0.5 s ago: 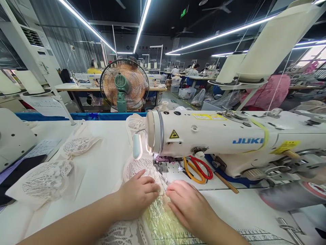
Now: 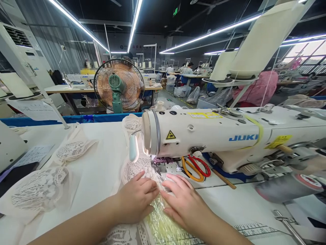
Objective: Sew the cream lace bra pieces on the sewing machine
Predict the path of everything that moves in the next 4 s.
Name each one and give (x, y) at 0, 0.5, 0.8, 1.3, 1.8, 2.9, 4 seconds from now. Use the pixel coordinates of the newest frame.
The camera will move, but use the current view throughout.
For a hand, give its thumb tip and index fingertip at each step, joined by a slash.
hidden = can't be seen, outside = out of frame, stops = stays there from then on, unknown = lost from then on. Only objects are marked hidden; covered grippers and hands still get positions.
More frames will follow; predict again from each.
cream lace bra piece: (137, 171) (130, 207) (127, 199) (127, 196) (128, 203) (141, 195) (143, 186)
left hand: (154, 209)/(161, 194) (150, 185)/(157, 181) (145, 176)/(153, 173) (145, 171)/(152, 168) (147, 187)/(149, 184) (136, 182)/(148, 169) (140, 223)/(140, 176)
right hand: (164, 208)/(161, 196) (155, 195)/(156, 181) (153, 190)/(155, 175) (160, 199)/(161, 187) (171, 211)/(167, 206) (163, 197)/(157, 186) (174, 212)/(161, 200)

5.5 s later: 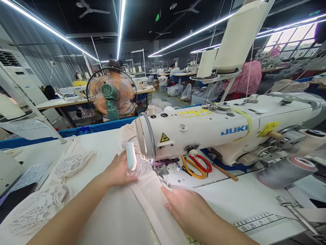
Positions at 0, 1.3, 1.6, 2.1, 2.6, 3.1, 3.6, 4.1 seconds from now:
cream lace bra piece: (145, 182) (142, 170) (143, 171) (140, 166) (141, 166) (139, 161) (135, 158) (133, 153)
cream lace bra piece: (43, 203) (43, 203) (43, 203) (43, 203) (43, 203) (43, 203) (43, 203) (46, 212)
left hand: (138, 178)/(139, 155) (147, 202)/(159, 193) (160, 218)/(159, 216) (149, 196)/(154, 196) (151, 198)/(159, 190) (147, 183)/(153, 178) (123, 166)/(124, 156) (37, 199)/(33, 197)
right hand: (170, 203)/(162, 190) (188, 223)/(176, 219) (179, 211)/(170, 210) (171, 201)/(159, 188) (167, 199)/(157, 180) (167, 198)/(156, 179) (167, 200)/(158, 188) (164, 200)/(158, 192)

